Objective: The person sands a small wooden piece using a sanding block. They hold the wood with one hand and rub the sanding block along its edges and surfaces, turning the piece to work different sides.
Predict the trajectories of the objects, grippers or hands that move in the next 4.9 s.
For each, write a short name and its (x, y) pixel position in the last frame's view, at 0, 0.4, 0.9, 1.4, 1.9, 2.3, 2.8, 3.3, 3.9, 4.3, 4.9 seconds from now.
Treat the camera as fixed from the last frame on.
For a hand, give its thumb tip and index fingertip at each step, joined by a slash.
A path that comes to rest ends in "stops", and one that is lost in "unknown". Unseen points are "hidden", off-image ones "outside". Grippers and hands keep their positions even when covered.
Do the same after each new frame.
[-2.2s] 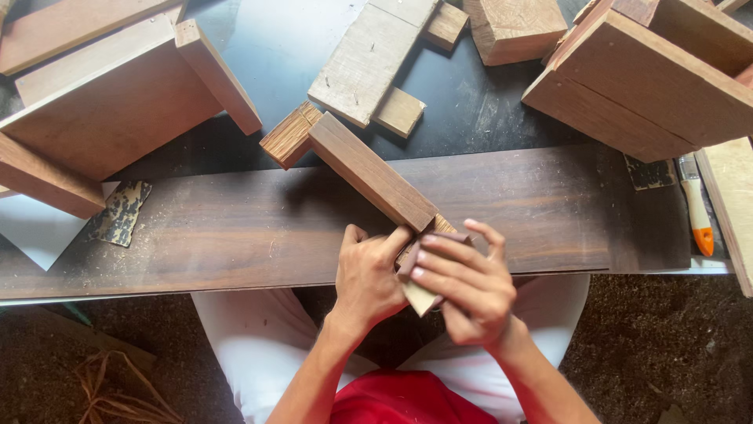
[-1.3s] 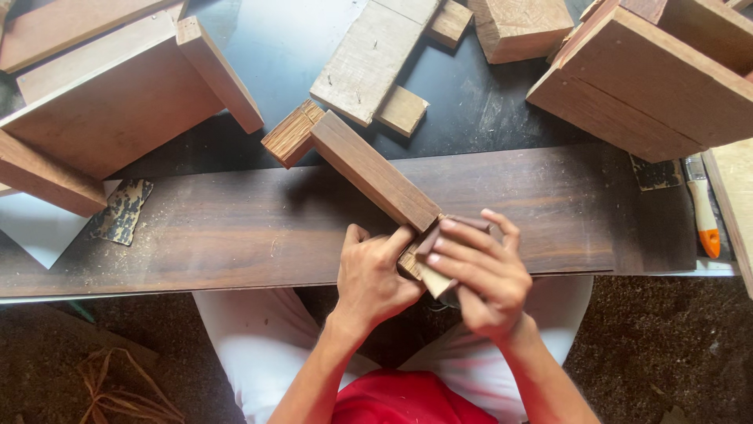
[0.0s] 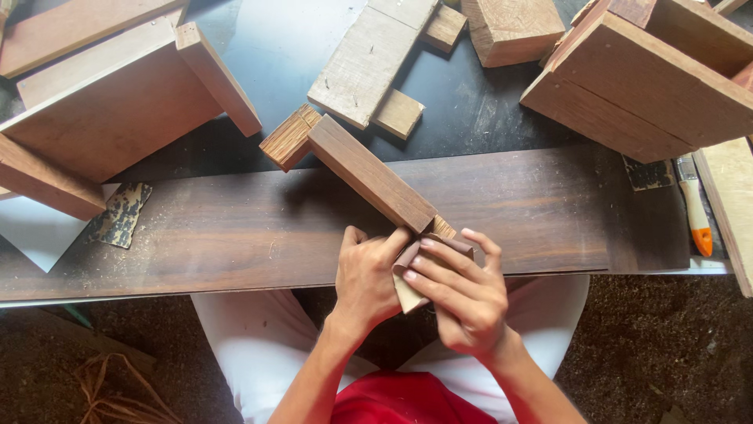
folded brown sandpaper: (426, 269) (438, 250) (458, 237) (462, 241) (452, 251) (437, 256) (435, 257) (431, 263) (447, 255) (434, 259) (444, 245)
left hand: (436, 277)/(415, 236) (437, 270)/(415, 240) (438, 269)/(418, 236) (439, 270)/(417, 238) (430, 267)/(416, 239) stops
right hand: (435, 284)/(411, 272) (447, 264)/(422, 252) (463, 252)/(442, 235) (468, 254)/(445, 237) (460, 265)/(434, 257) (449, 276)/(424, 261) (445, 276)/(420, 263) (440, 276)/(418, 265) (453, 272)/(429, 257) (444, 278)/(421, 264) (450, 265)/(428, 250)

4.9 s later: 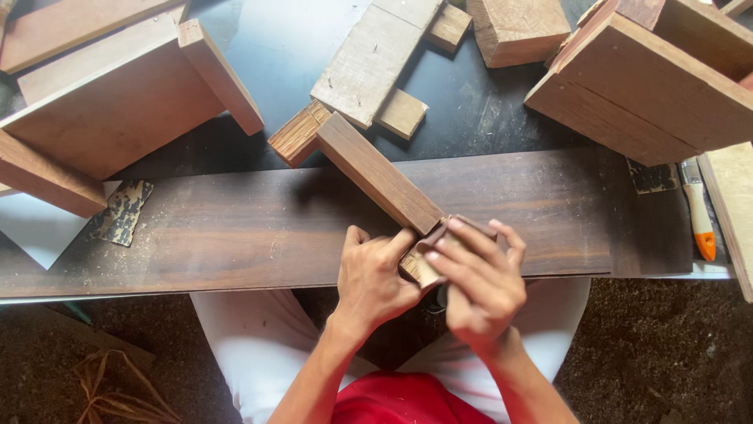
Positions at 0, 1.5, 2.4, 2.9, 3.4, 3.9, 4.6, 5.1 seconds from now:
small wooden piece with two end blocks: (376, 178) (374, 186) (372, 198) (368, 186) (363, 216) (362, 214) (379, 201) (373, 202)
folded brown sandpaper: (447, 247) (457, 231) (484, 201) (480, 217) (458, 224) (452, 235) (481, 222) (479, 224)
left hand: (433, 267)/(415, 244) (449, 286)/(420, 254) (435, 268)/(448, 229) (443, 246)/(445, 206) (435, 215)/(428, 209) (435, 297)/(431, 254) (448, 286)/(439, 241) (448, 280)/(458, 234)
right hand: (453, 268)/(431, 252) (465, 258)/(459, 226) (476, 231)/(483, 204) (483, 234)/(484, 211) (464, 242)/(461, 227) (461, 253)/(459, 241) (485, 247)/(482, 233) (484, 249)/(481, 235)

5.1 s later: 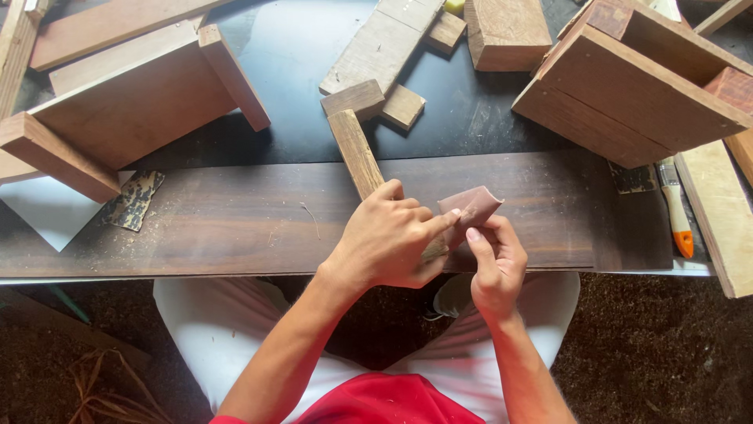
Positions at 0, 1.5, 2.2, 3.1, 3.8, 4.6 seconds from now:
small wooden piece with two end blocks: (372, 184) (355, 184) (356, 183) stops
folded brown sandpaper: (469, 211) (435, 231) (443, 227) (430, 237) (437, 227) (433, 236)
left hand: (439, 258)/(449, 215) (398, 211)/(411, 207) (393, 197)/(402, 209) stops
right hand: (474, 234)/(471, 221) (430, 262)/(423, 240) (438, 258)/(428, 237) (421, 268)/(413, 248) stops

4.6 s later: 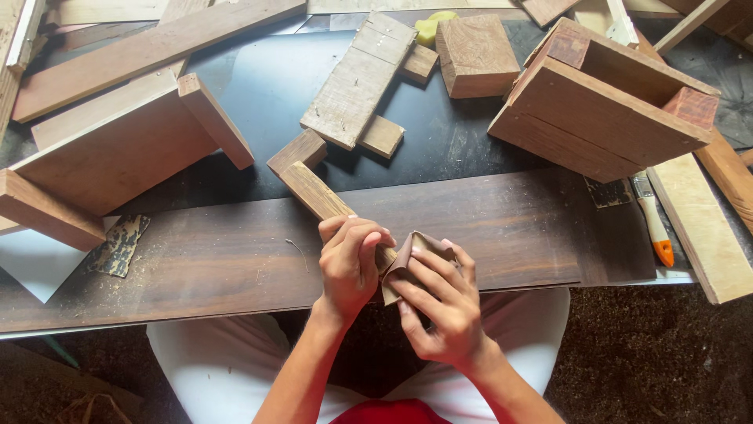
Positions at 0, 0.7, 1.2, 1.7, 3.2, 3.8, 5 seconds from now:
folded brown sandpaper: (415, 264) (412, 265) (429, 248) (419, 256) (424, 252) (402, 277) (406, 273)
right hand: (407, 294)/(399, 274) (409, 297)/(398, 279) (419, 277)/(409, 257) (412, 283)/(405, 269) (415, 278)/(409, 249) (391, 312)/(385, 278) (394, 308)/(384, 278)

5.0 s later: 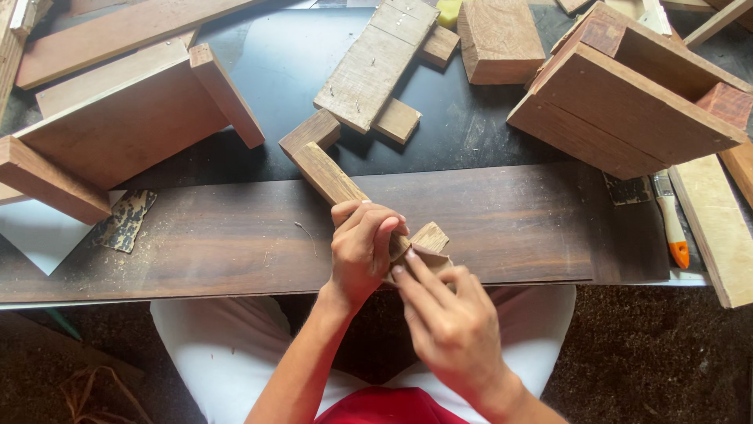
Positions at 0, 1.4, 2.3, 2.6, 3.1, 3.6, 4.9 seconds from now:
folded brown sandpaper: (421, 263) (437, 244) (425, 252) (424, 251) (435, 243) (422, 258) (418, 262)
right hand: (407, 298)/(399, 267) (424, 274)/(418, 245) (417, 278)/(414, 251) (418, 275)/(413, 249) (419, 271)/(416, 242) (406, 289)/(401, 262) (404, 286)/(399, 263)

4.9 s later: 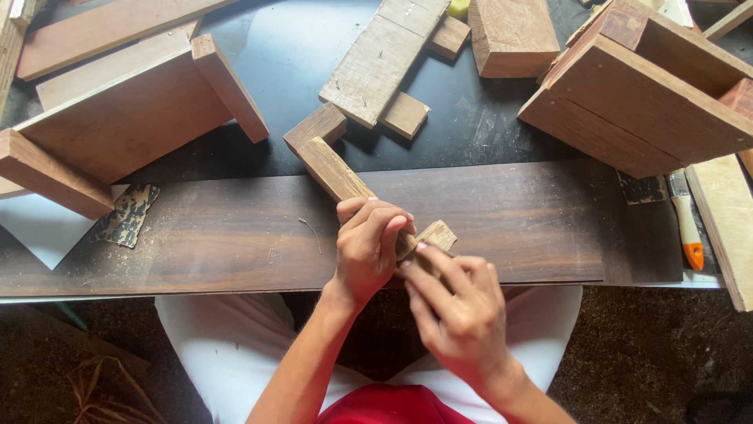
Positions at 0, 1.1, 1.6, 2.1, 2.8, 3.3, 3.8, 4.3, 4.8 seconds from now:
folded brown sandpaper: (425, 261) (430, 250) (428, 252) (428, 252) (427, 252) (443, 242) (448, 242) (428, 267) (433, 266)
right hand: (411, 286)/(406, 263) (421, 275)/(418, 250) (415, 279)/(411, 254) (416, 280)/(412, 255) (417, 279)/(409, 258) (434, 269)/(426, 248) (436, 267)/(430, 250) (421, 303)/(411, 294) (430, 297)/(426, 293)

